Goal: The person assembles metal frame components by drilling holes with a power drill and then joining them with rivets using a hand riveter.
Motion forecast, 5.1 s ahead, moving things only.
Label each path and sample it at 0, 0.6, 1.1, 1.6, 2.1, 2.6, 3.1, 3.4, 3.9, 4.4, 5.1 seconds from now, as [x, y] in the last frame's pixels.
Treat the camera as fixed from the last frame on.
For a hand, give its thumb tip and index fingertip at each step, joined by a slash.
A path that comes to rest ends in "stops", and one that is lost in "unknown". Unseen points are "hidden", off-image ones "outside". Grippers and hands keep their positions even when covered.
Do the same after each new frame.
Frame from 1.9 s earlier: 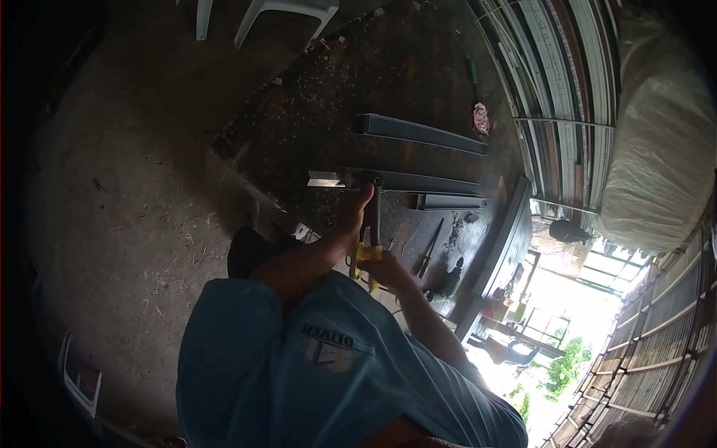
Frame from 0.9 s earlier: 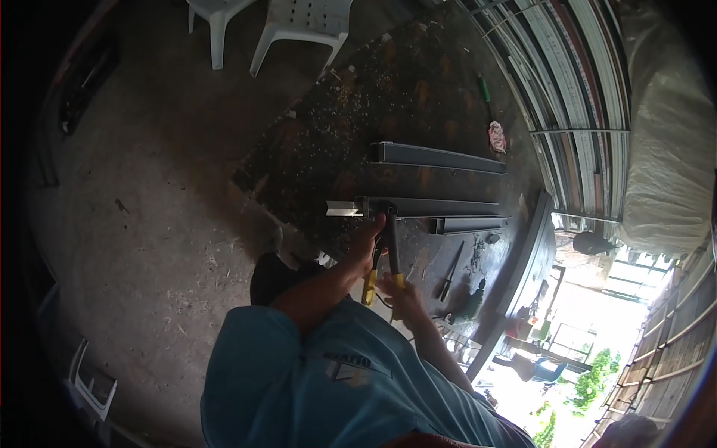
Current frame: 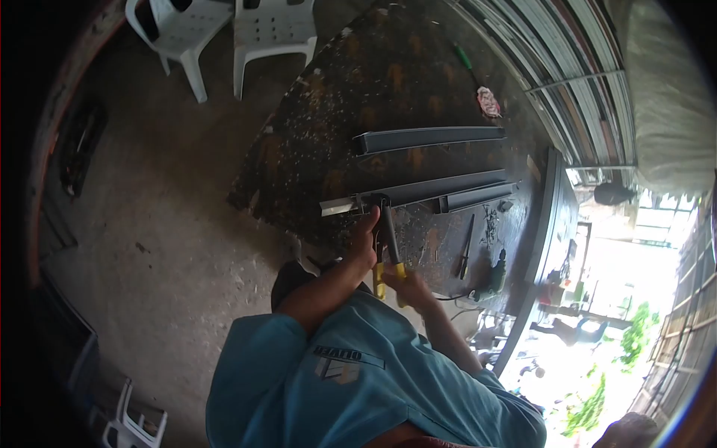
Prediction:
hand riveter with yellow grips: [388, 246] [374, 245] [395, 237] [506, 266] [539, 269] [469, 262] stops
green power drill: [495, 278] [495, 278] [495, 278] [495, 278] [495, 278] [495, 278] [496, 280] [499, 283] [520, 273] [421, 233] [406, 218]
long gray metal channel: [432, 188] [432, 188] [432, 188] [432, 188] [434, 180] [441, 178] [451, 184] [449, 186] [427, 185] [425, 192] [427, 195]
left hand: [372, 208]/[384, 220] [360, 204]/[382, 216] [385, 218]/[396, 227] [343, 217]/[341, 218] [364, 195]/[352, 187] [363, 194]/[351, 187] [382, 206]/[368, 183] [383, 224]/[377, 190] [368, 215]/[367, 194] [364, 211]/[365, 191] [359, 211]/[362, 192]
right hand: [386, 278]/[384, 277] [364, 282]/[364, 276] [382, 270]/[379, 267] [539, 303]/[521, 273] [548, 301]/[545, 272] [459, 270]/[460, 267] [494, 286]/[503, 295] [502, 285]/[498, 283] [521, 291]/[510, 275] [421, 255]/[440, 226] [415, 247]/[422, 206]

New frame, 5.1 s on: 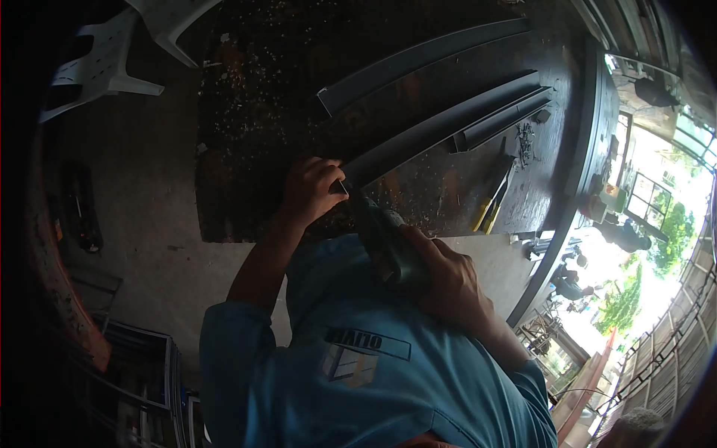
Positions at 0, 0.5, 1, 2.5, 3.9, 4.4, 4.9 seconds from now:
green power drill: [390, 246] [383, 229] [382, 204] [383, 223] [543, 235] [539, 210] [526, 205]
long gray metal channel: [437, 127] [431, 131] [432, 136] [437, 131] [436, 114] [448, 95] [448, 95]
left hand: [344, 196]/[339, 178] [342, 195]/[338, 177] [341, 193]/[337, 176] [339, 192]/[339, 175] [349, 198]/[347, 161] [341, 199]/[315, 184] [426, 196]/[416, 181]
right hand: [406, 280]/[412, 222] [405, 271]/[393, 214] [407, 253]/[385, 206] [403, 272]/[389, 217] [537, 260]/[552, 244] [550, 223]/[539, 211] [519, 206]/[534, 200]

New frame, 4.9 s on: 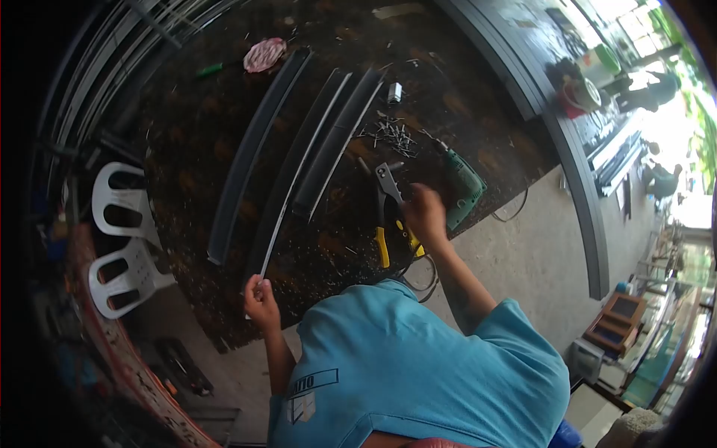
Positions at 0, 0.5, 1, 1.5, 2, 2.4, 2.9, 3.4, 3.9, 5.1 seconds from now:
hand riveter with yellow grips: [391, 213] [384, 213] [306, 251] [268, 336] [295, 386] [318, 424] [305, 404] [306, 374] [309, 342] [272, 310]
left hand: [266, 281]/[258, 275] [364, 241]/[357, 224] [303, 240]/[293, 223] [281, 333]/[263, 324] [301, 386]/[293, 379] [323, 416]/[320, 416] [306, 397]/[300, 392] [313, 381]/[300, 371] [317, 349]/[302, 334] [244, 301]/[252, 291]
right hand: [409, 208]/[423, 186] [387, 214]/[392, 200] [406, 176]/[400, 166] [411, 178]/[409, 171] [431, 295]/[434, 283] [421, 355]/[423, 350] [399, 357]/[399, 350] [338, 350]/[335, 339] [298, 345]/[285, 347] [299, 329]/[291, 302]

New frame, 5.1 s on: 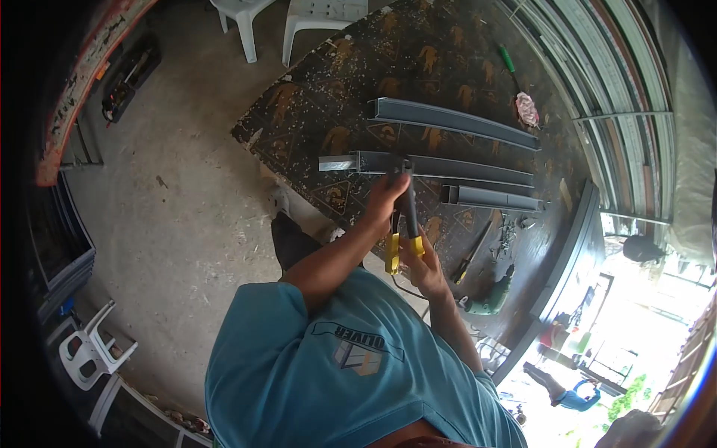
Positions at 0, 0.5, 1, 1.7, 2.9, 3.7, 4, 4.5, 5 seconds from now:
hand riveter with yellow grips: [404, 215] [393, 211] [390, 211] [386, 211] [387, 214] [378, 224] [374, 219] [457, 266] [487, 333]
left hand: [406, 179]/[408, 183] [385, 171]/[391, 178] [379, 171]/[389, 179] [368, 176]/[384, 186] [370, 174]/[381, 186] [368, 180]/[379, 196] [367, 178]/[379, 195] [361, 195]/[361, 181] [376, 184]/[388, 152]
right hand: [405, 255]/[408, 228] [391, 244]/[399, 219] [390, 245]/[400, 221] [385, 245]/[396, 222] [379, 249]/[389, 251] [376, 257]/[384, 250] [359, 257]/[363, 255] [421, 273]/[423, 271] [466, 321]/[469, 321]

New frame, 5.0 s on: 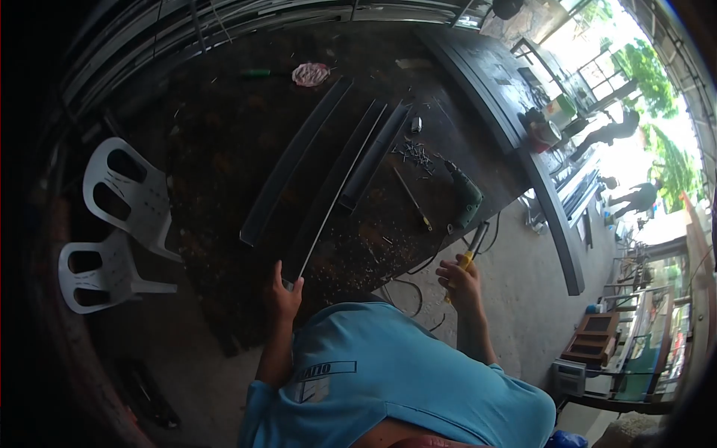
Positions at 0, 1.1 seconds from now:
hand riveter with yellow grips: [468, 258] [457, 179]
long gray metal channel: [334, 188] [327, 97]
left hand: [302, 280]/[280, 259] [341, 256]/[285, 240]
right hand: [450, 263]/[456, 255] [356, 125]/[359, 97]

